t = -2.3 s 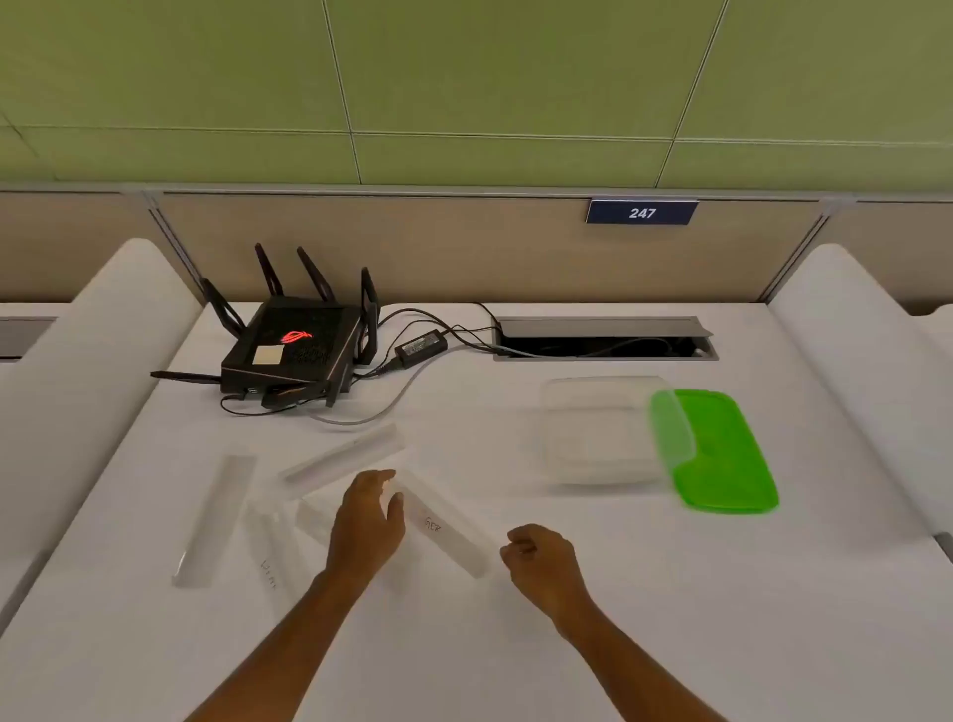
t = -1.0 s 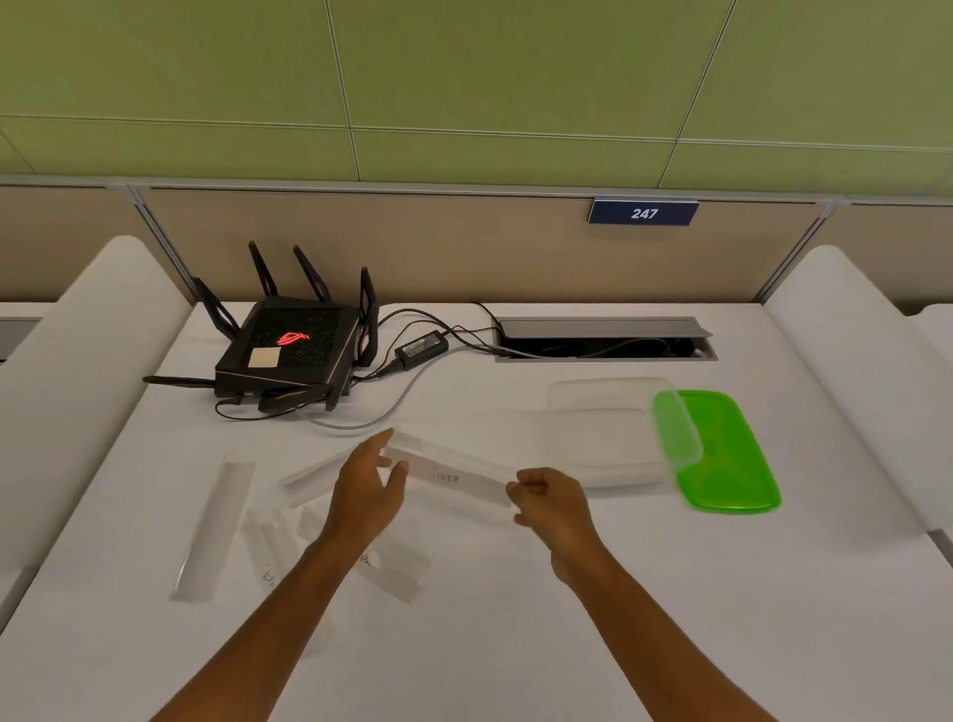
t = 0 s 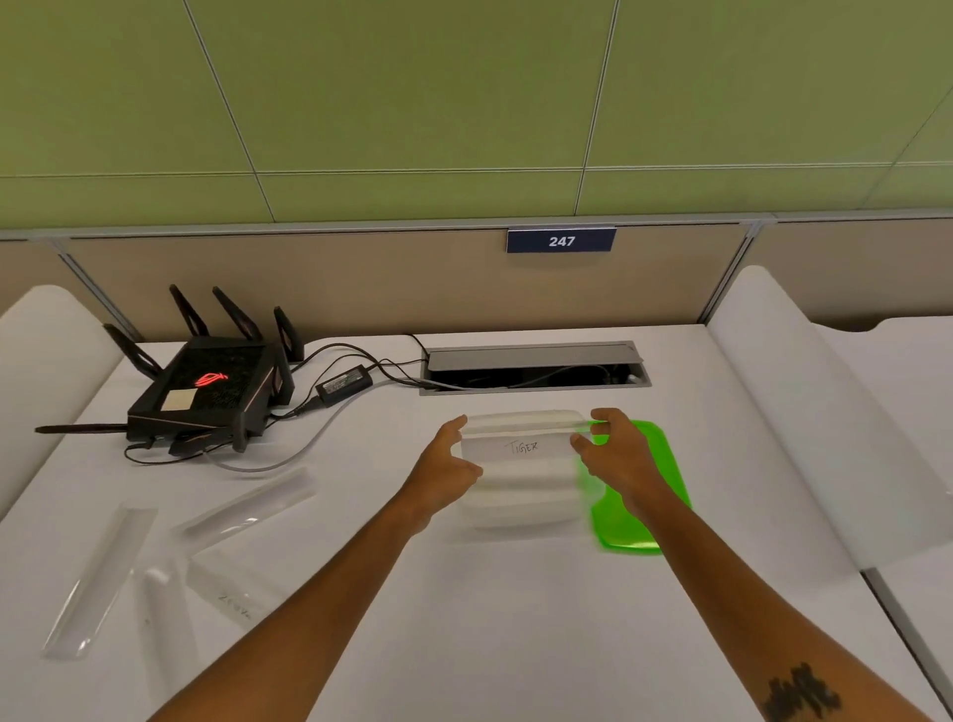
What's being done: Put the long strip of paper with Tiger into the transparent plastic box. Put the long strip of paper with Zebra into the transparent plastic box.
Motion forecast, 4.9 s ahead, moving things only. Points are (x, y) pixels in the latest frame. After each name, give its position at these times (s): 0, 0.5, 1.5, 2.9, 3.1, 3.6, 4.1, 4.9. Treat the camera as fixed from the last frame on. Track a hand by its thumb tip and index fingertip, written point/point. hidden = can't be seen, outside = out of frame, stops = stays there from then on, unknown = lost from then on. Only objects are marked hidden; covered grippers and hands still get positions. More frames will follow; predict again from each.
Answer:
long paper strip labeled Tiger: (523, 444) (524, 455) (521, 465) stops
long paper strip labeled Zebra: (238, 598) (238, 598) (238, 598) (241, 609) (237, 606) (254, 568) (375, 476) (527, 472)
left hand: (475, 477)/(466, 418) (496, 478)/(499, 445) (506, 470)/(489, 439) (193, 578)/(195, 553) (186, 572)/(191, 549) (190, 551)/(195, 523) (320, 483)/(317, 453) (487, 503)/(488, 457)
right hand: (574, 436)/(590, 416) (561, 445)/(573, 426) (549, 450)/(562, 438) (284, 631)/(303, 609) (281, 634)/(293, 622) (297, 578)/(312, 571) (423, 474)/(438, 460) (577, 455)/(590, 441)

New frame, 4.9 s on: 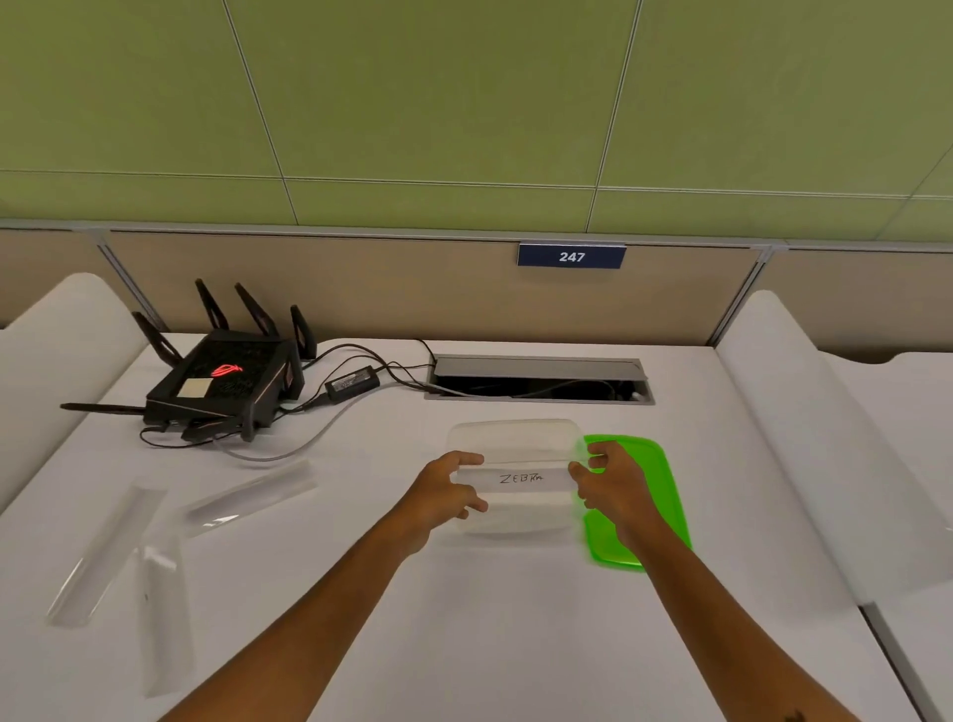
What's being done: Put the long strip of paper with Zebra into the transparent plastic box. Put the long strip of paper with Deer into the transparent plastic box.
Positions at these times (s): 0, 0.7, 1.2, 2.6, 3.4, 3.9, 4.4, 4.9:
long paper strip labeled Zebra: (521, 478) (520, 500) (519, 506) (508, 506) stops
long paper strip labeled Deer: (164, 615) (164, 615) (164, 615) (162, 613) (150, 614) (164, 605) (301, 531) (479, 475)
left hand: (479, 504)/(483, 460) (490, 501)/(501, 487) (487, 500)/(498, 490) (124, 559)/(131, 538) (126, 541)/(136, 531) (126, 545)/(137, 534) (241, 514)/(245, 485) (420, 481)/(419, 440)
right hand: (571, 464)/(585, 451) (543, 468)/(558, 478) (548, 464)/(565, 473) (153, 692)/(169, 674) (135, 677)/(141, 676) (178, 647)/(182, 647) (345, 543)/(360, 528) (528, 476)/(543, 457)

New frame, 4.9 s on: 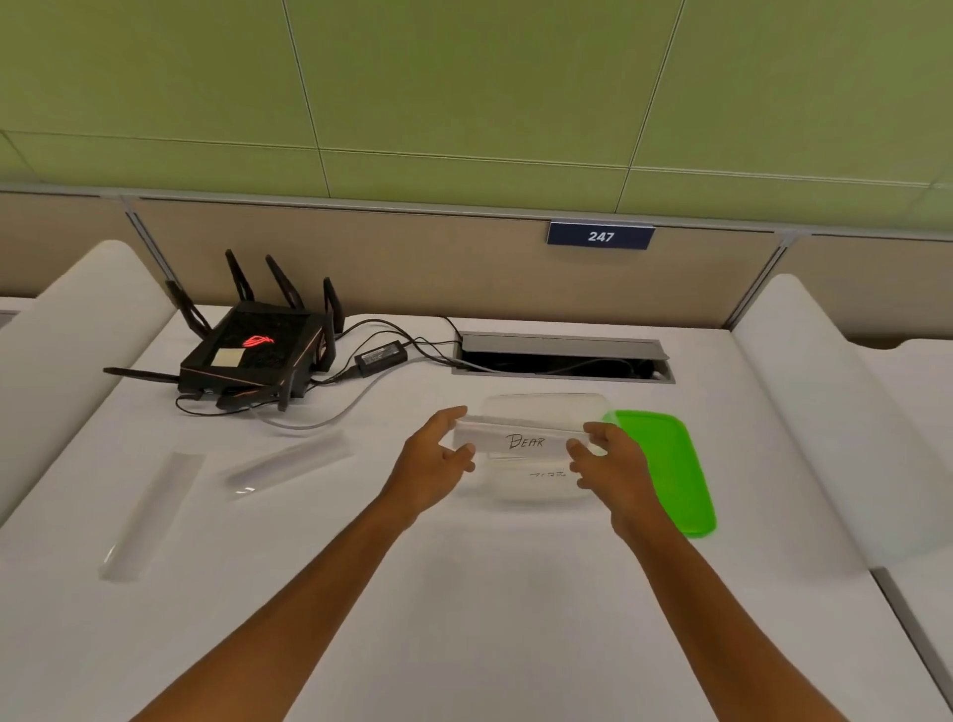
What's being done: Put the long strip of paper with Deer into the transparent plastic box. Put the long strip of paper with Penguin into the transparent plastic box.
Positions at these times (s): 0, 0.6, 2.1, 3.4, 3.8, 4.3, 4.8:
long paper strip labeled Deer: (524, 441) (556, 436) (546, 441) stops
long paper strip labeled Penguin: (287, 463) (287, 463) (287, 463) (282, 465) (306, 464) (371, 463) (419, 481)
left hand: (470, 444)/(467, 407) (510, 441)/(516, 426) (440, 436)/(447, 429) (218, 466)/(223, 471) (246, 484)/(252, 484) (340, 511)/(328, 507) (438, 506)/(409, 474)
right hand: (574, 441)/(585, 425) (597, 428)/(605, 415) (528, 416)/(520, 414) (338, 432)/(343, 424) (352, 420)/(350, 417) (388, 404)/(385, 405) (417, 418)/(412, 419)

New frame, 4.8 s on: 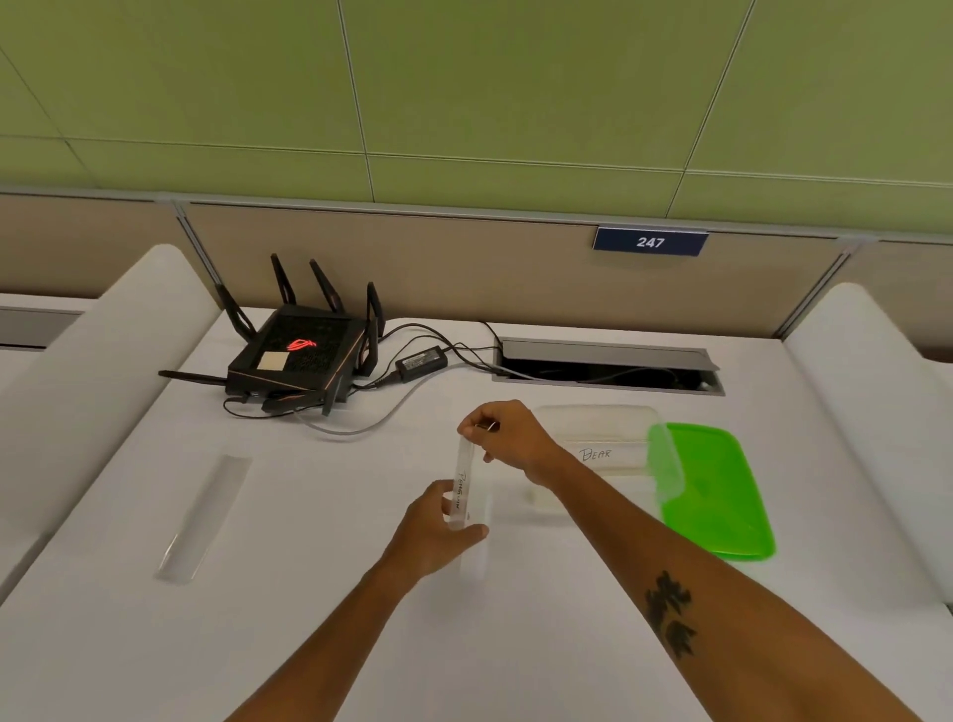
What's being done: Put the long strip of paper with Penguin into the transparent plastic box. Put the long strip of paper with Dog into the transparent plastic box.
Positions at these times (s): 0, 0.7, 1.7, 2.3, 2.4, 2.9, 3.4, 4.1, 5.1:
long paper strip labeled Penguin: (469, 494) (492, 445) (601, 443) (607, 467) (607, 471) (599, 482) (595, 493) stops
left hand: (492, 522)/(457, 486) (535, 449)/(508, 452) (564, 422)/(541, 409) (584, 449)/(574, 459) (586, 451)/(563, 470) (571, 466)/(577, 462) (572, 467)/(572, 468) (396, 501)/(383, 483) (221, 541)/(179, 512)
right hand: (469, 430)/(463, 431) (528, 505)/(538, 447) (654, 466)/(644, 429) (664, 481)/(636, 442) (663, 482)/(637, 447) (659, 477)/(629, 456) (645, 491)/(626, 466) (479, 496)/(476, 472) (286, 586)/(289, 551)

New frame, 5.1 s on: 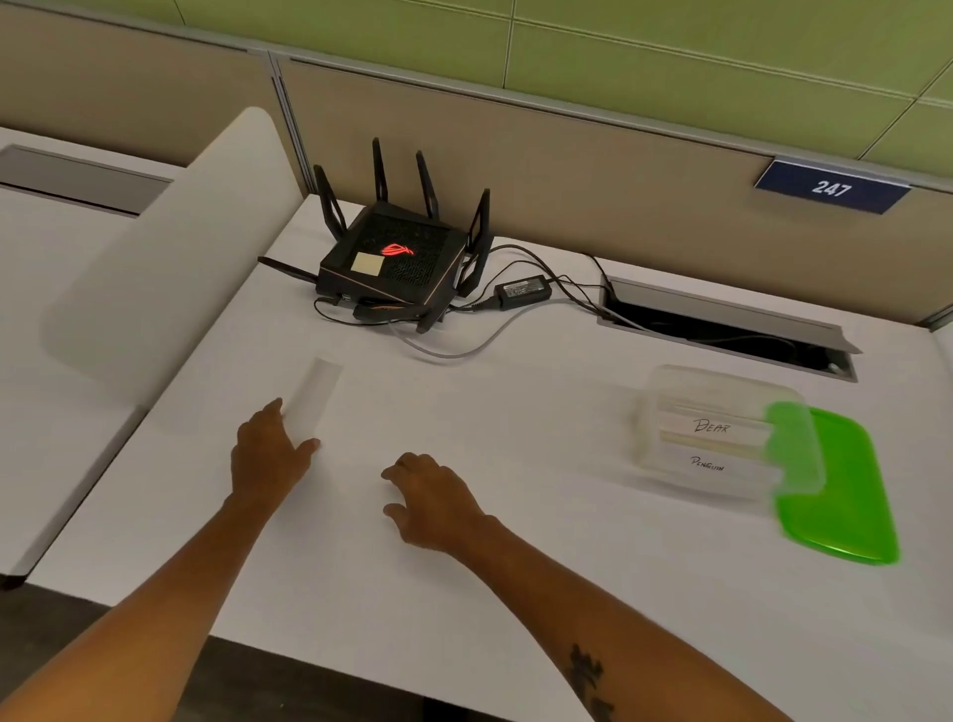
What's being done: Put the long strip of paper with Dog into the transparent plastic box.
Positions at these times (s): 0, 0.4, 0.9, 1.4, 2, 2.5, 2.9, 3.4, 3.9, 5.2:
long paper strip labeled Dog: (298, 420) (305, 414) (389, 417) (553, 427) (688, 462) (757, 491) (756, 451) (745, 438) (727, 448) (745, 470)
left hand: (318, 447)/(277, 410) (311, 446)/(282, 412) (388, 452)/(366, 421) (552, 483)/(529, 455) (667, 426)/(635, 400) (720, 408)/(705, 417) (732, 407)/(713, 404) (717, 405)/(694, 391) (704, 441)/(692, 417) (716, 458)/(701, 441)
right hand: (391, 505)/(391, 470) (406, 496)/(408, 466) (413, 454)/(433, 439) (520, 418)/(542, 427) (688, 463)/(676, 447) (765, 489)/(733, 454) (757, 484)/(757, 424) (758, 462)/(748, 412) (737, 469)/(726, 423) (783, 456)/(774, 427)

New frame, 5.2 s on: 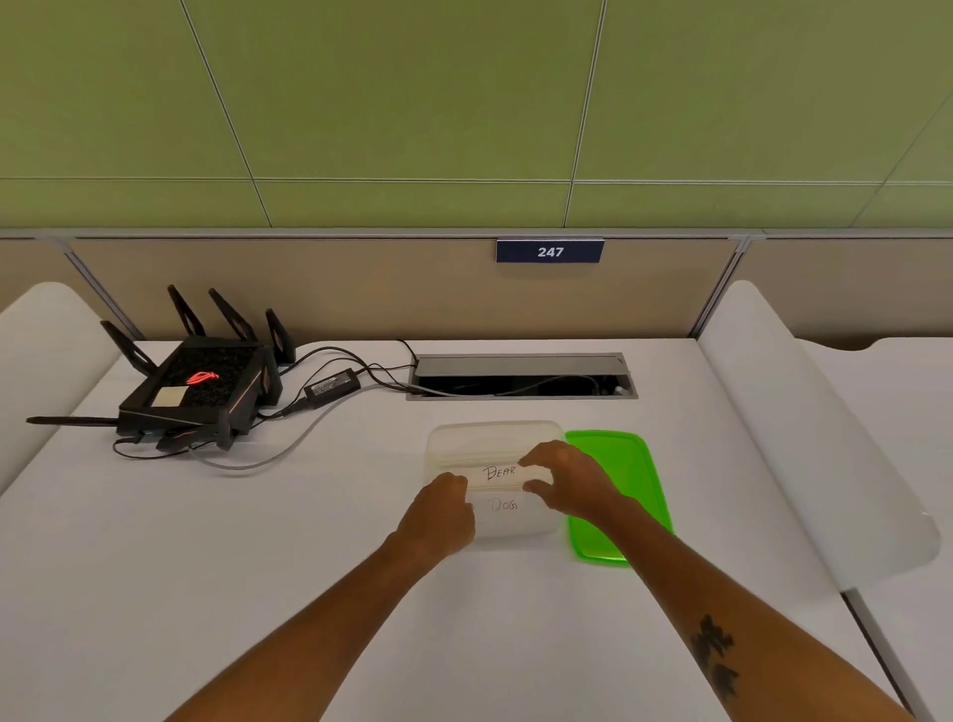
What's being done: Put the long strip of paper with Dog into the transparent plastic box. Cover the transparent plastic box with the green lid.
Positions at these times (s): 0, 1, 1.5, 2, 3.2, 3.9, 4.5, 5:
green plastic lid: (618, 496) (618, 492) (631, 420) (568, 402) (506, 471) stops
left hand: (466, 503)/(463, 489) (499, 555)/(487, 494) (507, 531)/(488, 467) (484, 425)/(459, 381) (438, 469)/(443, 466) (429, 463)/(422, 448) (429, 455)/(424, 442) (426, 430)/(436, 435)
right hand: (526, 484)/(521, 460) (603, 558)/(604, 561) (690, 453)/(682, 442) (674, 381)/(664, 372) (558, 449)/(569, 435) (551, 447)/(565, 437) (554, 439)/(564, 431) (558, 419)/(553, 421)

